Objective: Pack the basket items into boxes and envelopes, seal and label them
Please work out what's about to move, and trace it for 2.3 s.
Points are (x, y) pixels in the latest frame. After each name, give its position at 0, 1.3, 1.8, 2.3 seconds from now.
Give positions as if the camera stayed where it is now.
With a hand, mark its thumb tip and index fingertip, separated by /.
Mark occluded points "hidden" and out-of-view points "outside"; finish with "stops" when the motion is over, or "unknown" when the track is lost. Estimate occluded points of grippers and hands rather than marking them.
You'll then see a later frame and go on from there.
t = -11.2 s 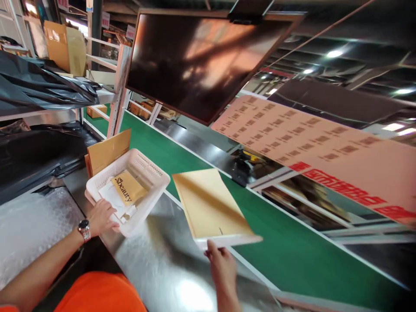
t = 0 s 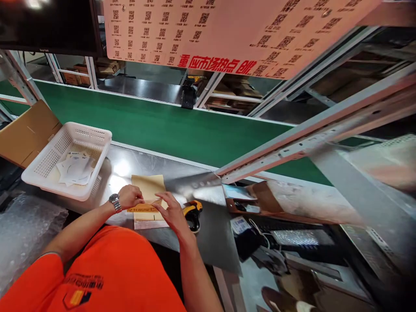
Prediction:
tan Sbeauty envelope: (144, 206) hidden (147, 202) (135, 201)
left hand: (143, 201)/(140, 203) (88, 164)/(81, 157) (85, 167)/(82, 153) unknown

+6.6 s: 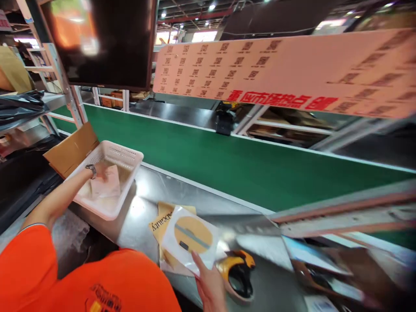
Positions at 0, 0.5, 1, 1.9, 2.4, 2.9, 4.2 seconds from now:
stack of white sachets: hidden (164, 225) (176, 241) (173, 252) (186, 274) (201, 285) (183, 264)
white packet with yellow circle: (191, 238) (177, 209) hidden hidden hidden hidden hidden
right hand: (190, 247)/(192, 242) (173, 231)/(170, 226) unknown

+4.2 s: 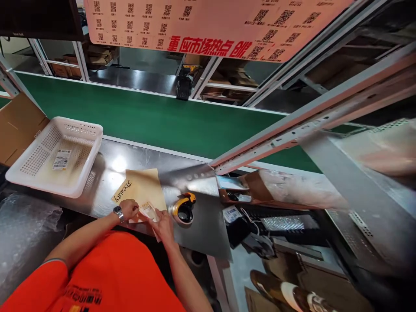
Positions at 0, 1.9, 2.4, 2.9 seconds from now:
tan Sbeauty envelope: (132, 193) (120, 194) (115, 192) (119, 194)
stack of white sachets: (147, 212) (127, 211) (125, 207) (126, 195)
left hand: (138, 209)/(138, 211) (122, 205)/(118, 203) (119, 198)/(117, 202) (119, 195)/(120, 191)
right hand: (149, 218)/(151, 210) (130, 215)/(136, 209) (130, 209)/(134, 210) (140, 199)/(141, 201)

